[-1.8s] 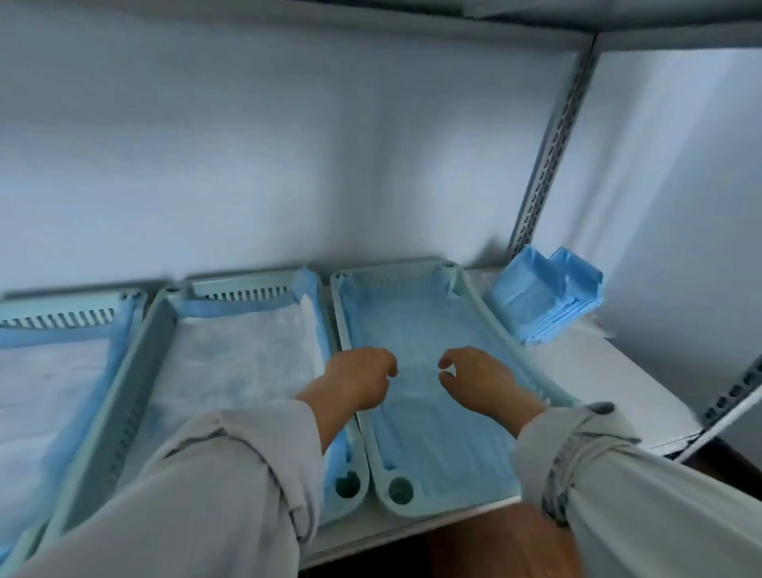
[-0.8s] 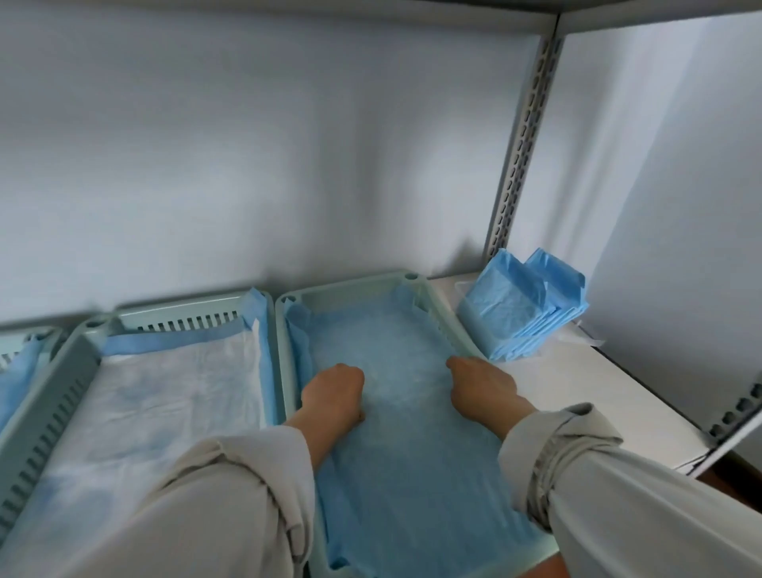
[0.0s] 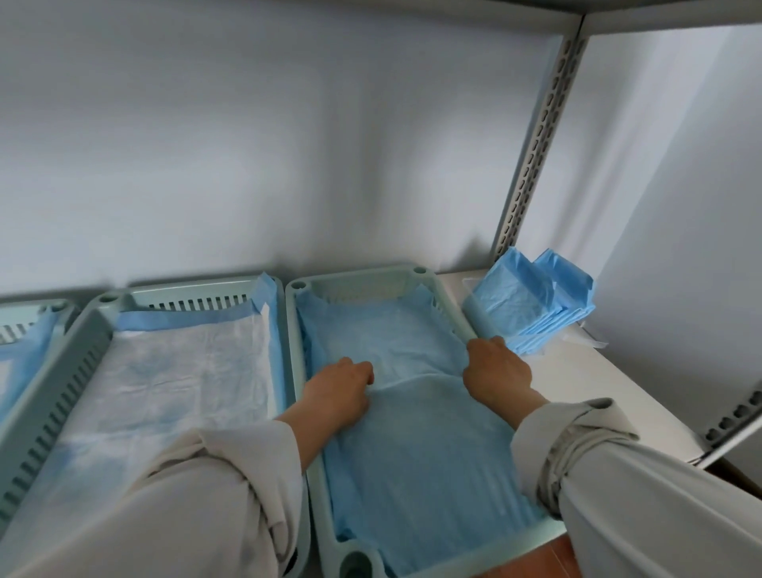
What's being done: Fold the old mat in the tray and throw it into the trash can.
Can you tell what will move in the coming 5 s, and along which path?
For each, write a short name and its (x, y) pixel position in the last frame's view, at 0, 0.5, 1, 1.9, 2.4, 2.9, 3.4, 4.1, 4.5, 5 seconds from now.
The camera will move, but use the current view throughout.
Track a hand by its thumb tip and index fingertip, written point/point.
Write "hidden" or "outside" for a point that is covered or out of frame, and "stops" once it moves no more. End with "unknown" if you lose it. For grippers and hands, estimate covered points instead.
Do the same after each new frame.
blue disposable mat: (411, 405) (410, 409) (413, 412) (414, 414) (428, 423) (432, 428) (453, 416) (448, 405) (428, 403) (446, 426)
left hand: (366, 393)/(369, 377) (370, 406)/(372, 381) (386, 412)/(410, 370) (388, 425)/(399, 381) (393, 390)/(397, 356) (452, 359)/(454, 339) (444, 336)/(436, 331) (350, 353)/(366, 356) (349, 327)/(362, 313) (435, 319)/(440, 282)
right hand: (473, 361)/(469, 350) (474, 372)/(471, 369) (471, 370)/(476, 362) (456, 335)/(457, 356) (476, 336)/(474, 347) (491, 354)/(481, 318) (474, 302)/(474, 298) (517, 333)/(501, 315) (451, 362)/(457, 353) (448, 358)/(463, 360)

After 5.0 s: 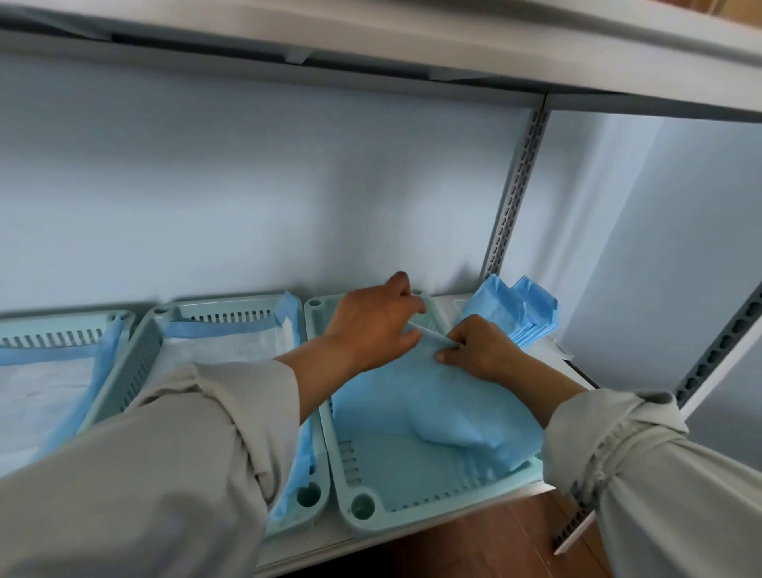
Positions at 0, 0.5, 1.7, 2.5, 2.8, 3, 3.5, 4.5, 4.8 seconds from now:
blue disposable mat: (431, 399) (425, 374) (412, 401) (411, 406) (406, 404) (409, 404) (404, 390) stops
left hand: (423, 322)/(428, 296) (384, 322)/(380, 328) (415, 466)/(401, 434) (388, 446)/(387, 440) (431, 483)/(428, 440) (439, 489)/(436, 456) (427, 460)/(425, 455) (402, 434)/(397, 423) (397, 447)/(398, 413)
right hand: (435, 354)/(445, 355) (499, 369)/(507, 370) (463, 442)/(441, 428) (485, 424)/(478, 416) (474, 445)/(467, 434) (480, 424)/(474, 423) (444, 437)/(447, 434) (444, 439)/(442, 418) (455, 411)/(446, 403)

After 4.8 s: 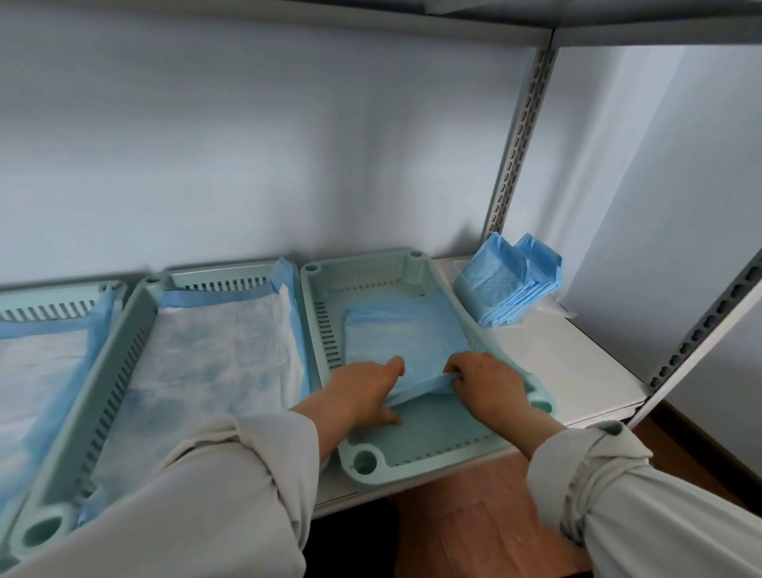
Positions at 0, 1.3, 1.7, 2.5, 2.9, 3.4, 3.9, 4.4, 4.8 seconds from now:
blue disposable mat: (405, 346) (407, 356) (412, 363) (419, 381) (397, 381) (402, 378) (398, 387) (403, 387) (402, 405)
left hand: (397, 406)/(398, 373) (393, 393)/(399, 354) (416, 403)/(412, 361) (398, 393)/(403, 360) (362, 365)/(385, 335) (374, 404)/(386, 376) (382, 407)/(379, 391) (393, 373)/(375, 347) (394, 384)/(389, 374)
right hand: (455, 370)/(446, 363) (400, 381)/(399, 346) (466, 371)/(467, 354) (451, 375)/(441, 362) (419, 361)/(401, 355) (408, 411)/(400, 383) (405, 399)/(403, 386) (409, 372)/(411, 357) (396, 387)/(403, 375)

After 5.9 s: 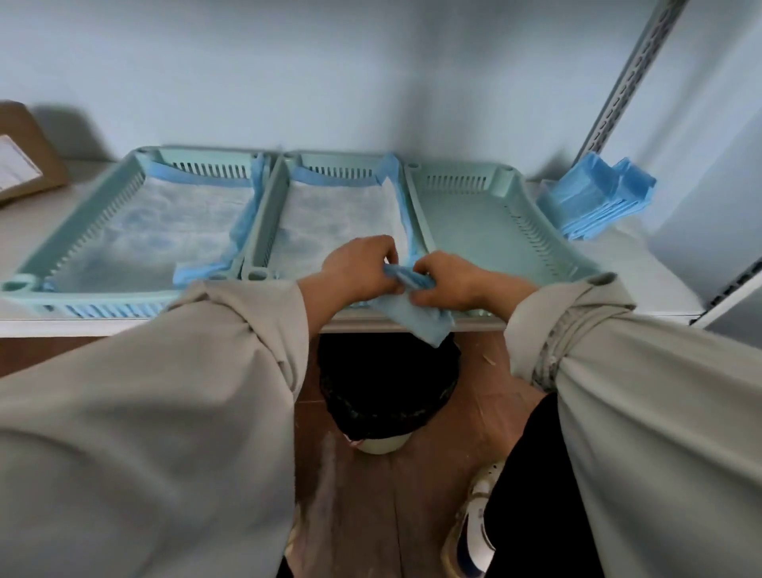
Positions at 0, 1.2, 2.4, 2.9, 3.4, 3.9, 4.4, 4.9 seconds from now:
blue disposable mat: (413, 306) (386, 374) hidden (371, 445) (371, 445) hidden hidden hidden
white mat with blue border: (342, 220) (342, 220) (342, 220) (342, 220) (342, 220) (342, 220) (345, 246) (344, 243)
left hand: (401, 284)/(393, 262) (356, 483)/(366, 466) (344, 403)/(349, 410) (355, 335)/(359, 332) (321, 253)/(341, 250) (310, 228)/(320, 224) (318, 235)/(315, 229) (299, 214)/(285, 210)
right hand: (409, 295)/(415, 287) (397, 376)/(401, 365) (381, 400)/(379, 398) (377, 350)/(375, 347) (382, 248)/(377, 252) (373, 224)/(368, 225) (369, 228)/(367, 226) (378, 219)/(380, 215)

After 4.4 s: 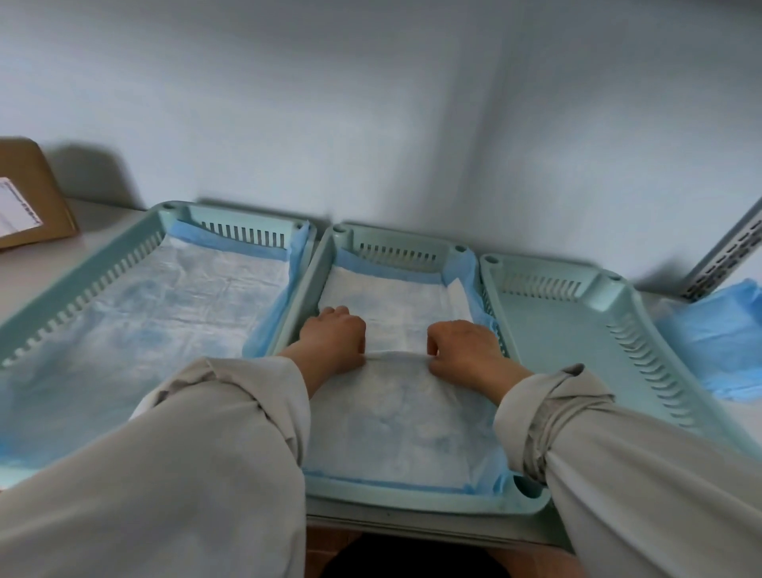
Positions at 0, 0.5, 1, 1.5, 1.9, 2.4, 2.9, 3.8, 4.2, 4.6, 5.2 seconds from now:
white mat with blue border: (399, 372) (400, 378) (395, 401) (398, 417) (397, 394) (435, 279) (424, 384) (362, 354) (362, 379) (367, 375) (381, 399)
left hand: (364, 350)/(360, 338) (343, 326)/(325, 312) (371, 293)/(358, 276) (366, 288)/(372, 271) (334, 263)/(358, 266) (329, 270)/(337, 270) (371, 408)/(390, 386) (304, 328)/(320, 311) (328, 376)/(362, 361) (337, 423)/(360, 393) (353, 413)/(355, 399)
right hand: (435, 352)/(431, 345) (454, 349)/(456, 342) (390, 345)/(404, 355) (468, 376)/(472, 392) (489, 384)/(496, 393) (502, 322)/(496, 322) (498, 435)/(464, 419) (349, 391)/(330, 381) (380, 405)/(367, 372) (383, 452)/(366, 409) (413, 407)/(412, 394)

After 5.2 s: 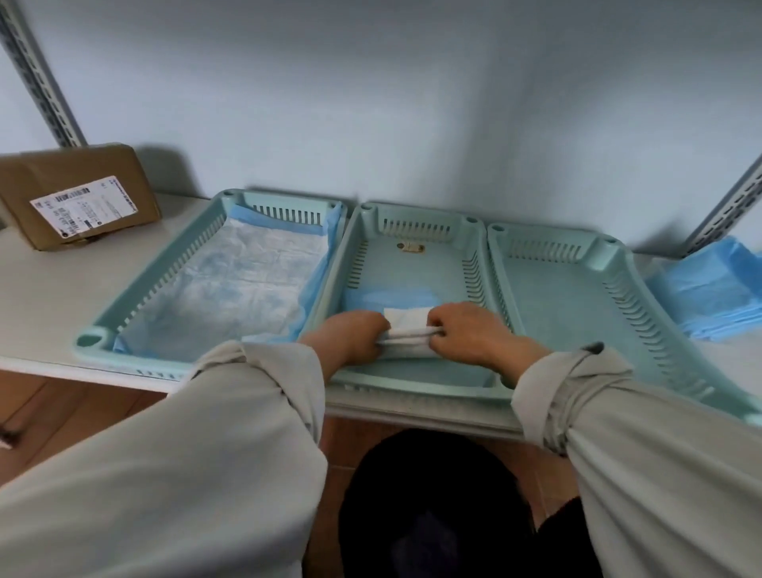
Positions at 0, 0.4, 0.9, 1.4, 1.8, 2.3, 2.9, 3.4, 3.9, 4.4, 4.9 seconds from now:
white mat with blue border: (402, 324) (411, 339) (410, 338) (414, 333) (404, 329) (394, 335) (409, 309) (435, 350) (471, 394) (463, 523) (432, 550)
left hand: (383, 343)/(384, 336) (387, 327)/(374, 331) (401, 346)/(412, 330) (441, 352)/(428, 338) (397, 319)/(388, 329) (389, 329)/(360, 325) (408, 298)/(394, 291) (433, 315)/(428, 300) (435, 350)/(436, 342) (400, 483)/(412, 472) (411, 484)/(414, 479)
right hand: (427, 338)/(427, 332) (450, 328)/(456, 336) (424, 323)/(443, 331) (435, 330)/(440, 339) (421, 328)/(402, 316) (409, 342)/(383, 335) (422, 298)/(447, 277) (426, 327)/(429, 323) (479, 371)/(460, 364) (452, 493)/(444, 479) (445, 524)/(447, 516)

